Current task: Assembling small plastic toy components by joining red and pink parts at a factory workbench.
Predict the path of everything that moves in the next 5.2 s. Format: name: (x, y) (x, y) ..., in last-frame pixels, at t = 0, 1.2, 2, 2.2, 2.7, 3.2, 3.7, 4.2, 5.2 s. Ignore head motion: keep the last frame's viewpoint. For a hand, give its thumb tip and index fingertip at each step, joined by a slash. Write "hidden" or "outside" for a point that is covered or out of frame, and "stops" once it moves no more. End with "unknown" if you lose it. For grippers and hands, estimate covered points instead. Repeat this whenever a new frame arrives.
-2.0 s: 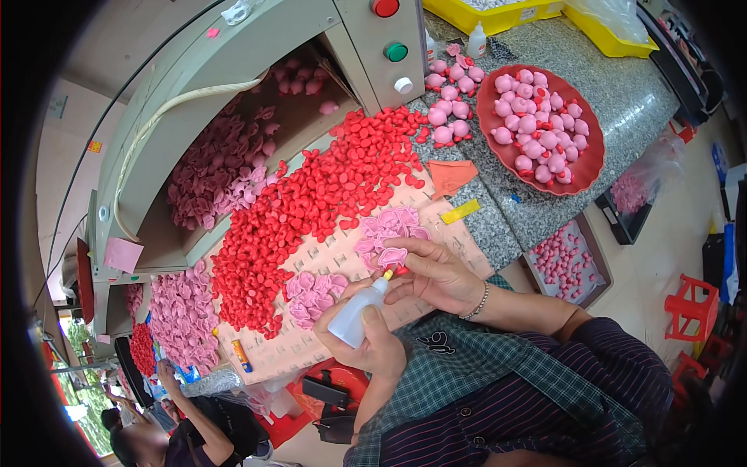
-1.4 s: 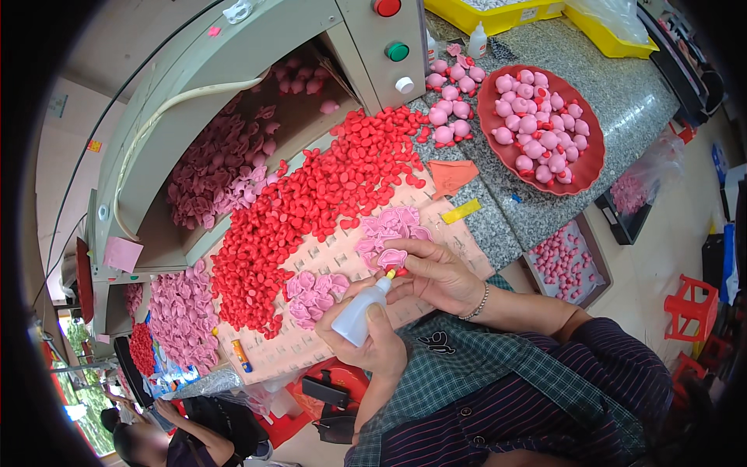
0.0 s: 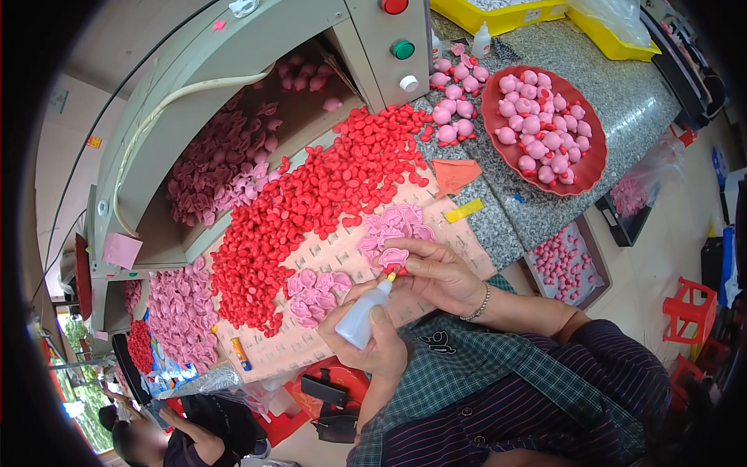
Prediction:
left hand: (375, 306)/(351, 303) (381, 307)/(353, 302) (381, 308)/(355, 306) (380, 307)/(355, 304) (379, 304)/(351, 306) (358, 310)/(338, 307) (364, 304)/(342, 301) stops

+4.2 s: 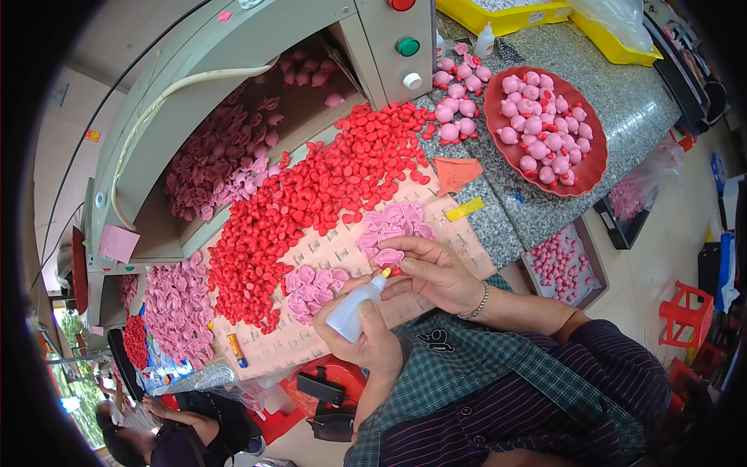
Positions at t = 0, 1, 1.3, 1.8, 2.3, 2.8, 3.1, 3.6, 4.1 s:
white glue bottle with yellow tip: (354, 312) (352, 311) (344, 309) (339, 309) (333, 306) (334, 323) (354, 326) (358, 321) (361, 318)
pink toy half with red feet: (390, 259) (389, 263) (392, 267) (393, 271) (393, 274) (393, 253) (394, 245) stops
left hand: (365, 299)/(342, 298) (364, 298)/(339, 296) (356, 294)/(331, 294) (350, 295)/(329, 295) (338, 294)/(324, 291) (336, 320)/(323, 311) (365, 317)/(339, 317) (366, 311)/(341, 312) (373, 308)/(348, 310)
right hand: (406, 262)/(383, 243) (406, 263)/(381, 246) (408, 265)/(380, 252) (408, 265)/(381, 258) (409, 267)/(381, 261) (411, 252)/(382, 237) (413, 246)/(387, 229) stops

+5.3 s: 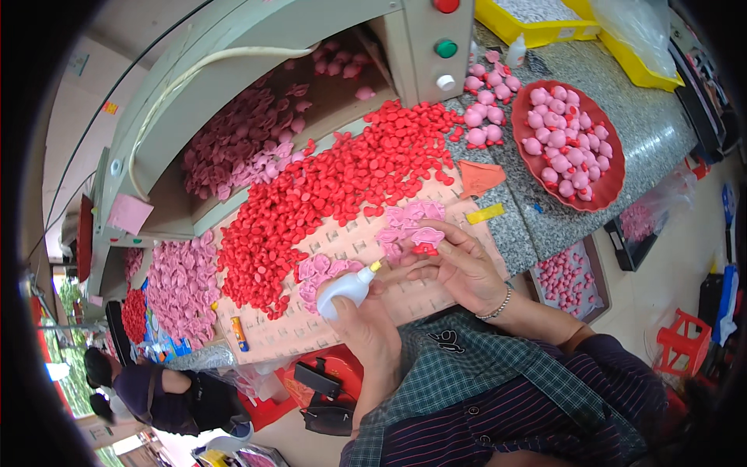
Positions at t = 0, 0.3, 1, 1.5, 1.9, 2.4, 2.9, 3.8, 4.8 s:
white glue bottle with yellow tip: (344, 292) (345, 272) (356, 234) stops
pink toy half with red feet: (427, 239) (434, 242) (442, 238) (427, 248) (424, 254) (416, 261) (393, 299) (384, 316) (390, 323)
pink toy half shell: (312, 307) (312, 307) (312, 307) (313, 310) (305, 309) (309, 314) (315, 319) (352, 327) (380, 323)
left hand: (335, 300)/(334, 277) (360, 276)/(336, 255) (369, 236)/(346, 225) (326, 309)/(300, 309) (311, 315)/(299, 311) (315, 323)/(300, 306) (323, 328)/(308, 312) (359, 337)/(336, 315) (376, 334)/(379, 314)
right hand: (445, 244)/(422, 220) (450, 246)/(429, 224) (454, 241)/(435, 217) (444, 248)/(419, 229) (442, 254)/(415, 235) (433, 261)/(408, 243) (409, 289)/(381, 286) (397, 305)/(372, 305) (400, 320)/(381, 321)

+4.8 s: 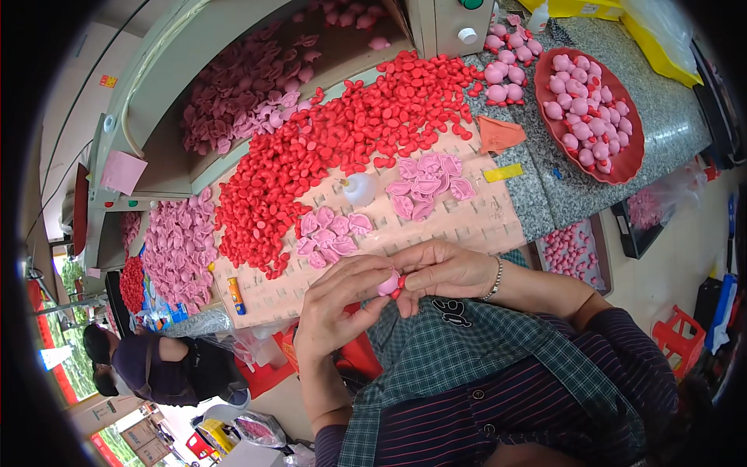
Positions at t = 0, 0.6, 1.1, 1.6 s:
pink toy half with red feet: (398, 284) (394, 280) (388, 270) (384, 269)
pink toy half shell: (388, 283) (385, 276) (383, 263) (379, 260)
left hand: (383, 296)/(388, 273) (388, 293)/(385, 264) (395, 280)/(388, 247) (380, 264)/(377, 246)
right hand: (409, 280)/(388, 281) (407, 270)/(386, 269) (404, 261)/(381, 256) (399, 262)/(377, 256)

